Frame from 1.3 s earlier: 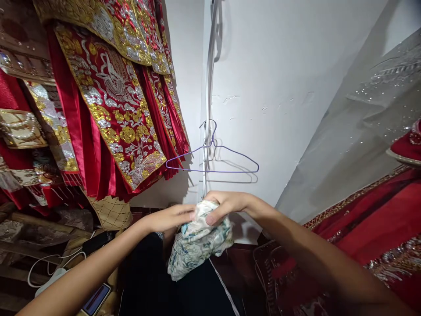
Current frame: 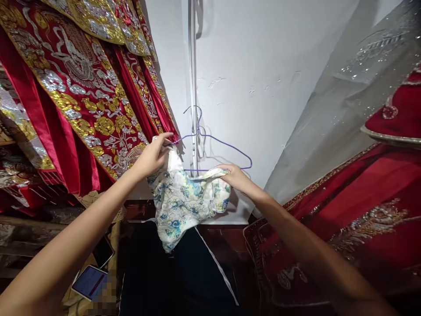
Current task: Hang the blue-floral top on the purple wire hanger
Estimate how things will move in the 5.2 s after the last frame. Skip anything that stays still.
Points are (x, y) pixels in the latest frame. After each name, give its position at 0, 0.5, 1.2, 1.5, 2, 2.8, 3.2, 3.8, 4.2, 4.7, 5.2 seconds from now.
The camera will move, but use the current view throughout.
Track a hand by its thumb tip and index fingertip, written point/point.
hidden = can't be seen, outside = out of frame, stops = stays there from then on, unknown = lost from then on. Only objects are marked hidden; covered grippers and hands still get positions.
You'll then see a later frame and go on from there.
blue-floral white top: (184, 197) (206, 186) (198, 181) (200, 200) (137, 244) (173, 176) (183, 186) (176, 184) (175, 183) (174, 183) (173, 179)
purple wire hanger: (204, 151) (197, 139) (191, 131) (185, 142) (167, 174) (182, 129) (179, 146) stops
left hand: (168, 153)/(175, 145) (167, 142)/(163, 144) (156, 142)/(158, 142) (175, 146)/(176, 140) (197, 166)/(205, 167) (163, 198)/(166, 192) (180, 213)/(179, 206) (175, 219)/(174, 212) (182, 226)/(179, 215) (178, 231)/(181, 228) (181, 184)/(182, 172)
right hand: (217, 174)/(211, 170) (245, 149)/(237, 159) (242, 151)/(237, 152) (239, 209)/(223, 187) (193, 188)/(196, 155) (211, 146)/(211, 123) (207, 194)/(215, 179) (192, 212)/(198, 222) (185, 223)/(187, 236) (192, 179)/(192, 188) (193, 146)/(194, 152)

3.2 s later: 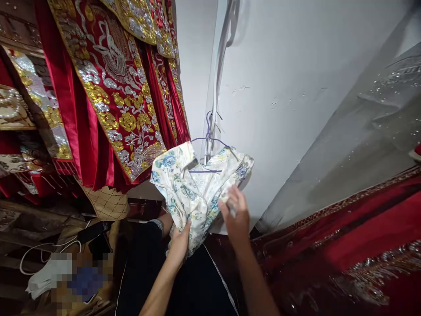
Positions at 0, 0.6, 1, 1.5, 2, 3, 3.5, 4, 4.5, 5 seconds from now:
blue-floral white top: (194, 191) (188, 188) (188, 187) (187, 188) (190, 183) (182, 186) (202, 200) (205, 232) (191, 203) (198, 200)
left hand: (191, 219)/(188, 212) (186, 226)/(183, 217) (193, 234)/(190, 221) (188, 239)/(191, 236) (199, 189)/(200, 177) unknown
right hand: (222, 203)/(231, 188) (204, 221)/(209, 232) (196, 231)/(198, 245) (208, 186)/(206, 194) (214, 152)/(213, 158) (196, 204)/(195, 214) (203, 217)/(203, 228) (200, 230)/(196, 228) (216, 171)/(209, 162) (229, 176)/(221, 172)

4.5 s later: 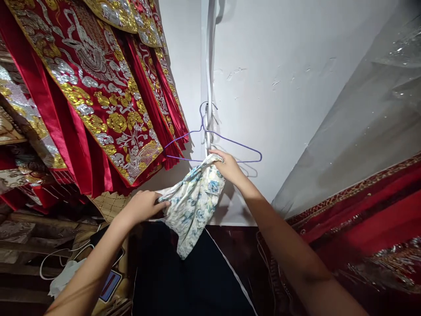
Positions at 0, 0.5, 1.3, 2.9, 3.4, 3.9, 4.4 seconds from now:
blue-floral white top: (195, 200) (201, 197) (203, 195) (205, 182) (208, 191) (153, 243) (186, 185)
purple wire hanger: (210, 145) (210, 145) (220, 145) (203, 135) (175, 136) (185, 160) (213, 140)
left hand: (169, 203)/(159, 210) (174, 184)/(168, 188) (174, 169)/(172, 172) (176, 140)/(171, 151) (184, 137)/(178, 143) (219, 134)/(230, 143) unknown
right hand: (218, 164)/(209, 155) (232, 168)/(224, 164) (238, 167)/(238, 169) unknown

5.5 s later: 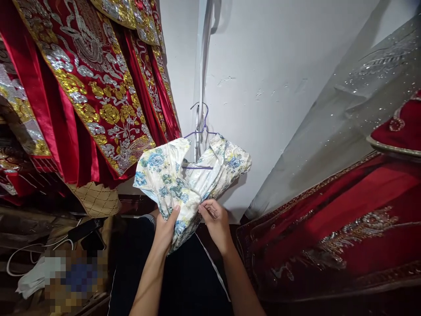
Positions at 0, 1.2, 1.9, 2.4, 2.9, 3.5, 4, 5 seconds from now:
blue-floral white top: (186, 183) (182, 181) (190, 178) (194, 190) (192, 237) (188, 208) (187, 197) (200, 187)
purple wire hanger: (199, 146) (199, 146) (199, 146) (199, 146) (199, 146) (199, 146) (199, 146) (209, 143)
left hand: (179, 205)/(175, 196) (200, 215)/(200, 216) (180, 133)/(181, 134) (163, 195)/(165, 199) (199, 208)/(201, 201) (164, 217)/(149, 222) (159, 188)/(155, 191) (171, 143)/(179, 140)
right hand: (200, 206)/(201, 208) (211, 147)/(207, 147) (205, 168)/(203, 173) (206, 206)/(205, 214) (213, 199)/(188, 203) (216, 163)/(213, 153) (207, 166)/(211, 150) (244, 168)/(245, 150)

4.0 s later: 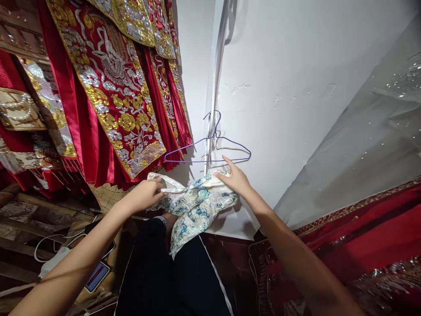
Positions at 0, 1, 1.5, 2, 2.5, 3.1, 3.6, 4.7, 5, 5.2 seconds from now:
blue-floral white top: (195, 206) (208, 197) (215, 192) (210, 188) (221, 190) (145, 241) (181, 178) (195, 194) stops
purple wire hanger: (210, 149) (220, 152) (213, 143) (212, 146) (235, 129) (171, 190) (201, 137) (200, 154) stops
left hand: (168, 194)/(163, 197) (182, 151)/(190, 147) (181, 144)/(179, 148) (177, 150)/(174, 155) (193, 132)/(193, 123) (190, 164)/(189, 173) (132, 136)/(154, 141) (189, 233)/(185, 215) stops
right hand: (217, 175)/(223, 158) (258, 180)/(260, 161) (263, 163)/(249, 167) (265, 172)/(248, 173) (276, 178)/(265, 160) (205, 208)/(205, 173) (227, 154)/(228, 136) (215, 207)/(209, 205) (200, 216)/(200, 225) (197, 218)/(199, 223)

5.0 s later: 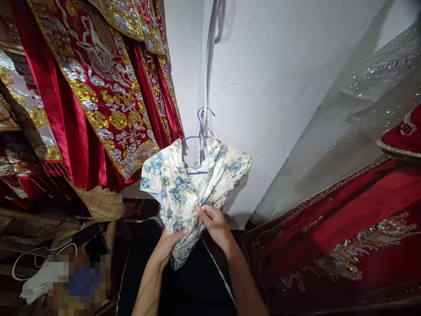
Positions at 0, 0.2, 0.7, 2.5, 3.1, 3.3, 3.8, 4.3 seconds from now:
blue-floral white top: (189, 189) (187, 191) (186, 189) (190, 180) (199, 203) (206, 203) (207, 231) (184, 191)
left hand: (188, 228)/(182, 212) (187, 230)/(180, 212) (182, 226)/(178, 213) (137, 172)/(141, 171) (187, 201)/(190, 202) (209, 215)/(211, 202) (203, 225)/(194, 228) (153, 185)/(156, 184)
right hand: (197, 211)/(198, 220) (194, 213)/(196, 218) (195, 211)/(198, 221) (199, 197)/(197, 205) (212, 199)/(204, 202) (219, 200)/(196, 200) (230, 220)/(228, 215) (209, 164)/(205, 165)

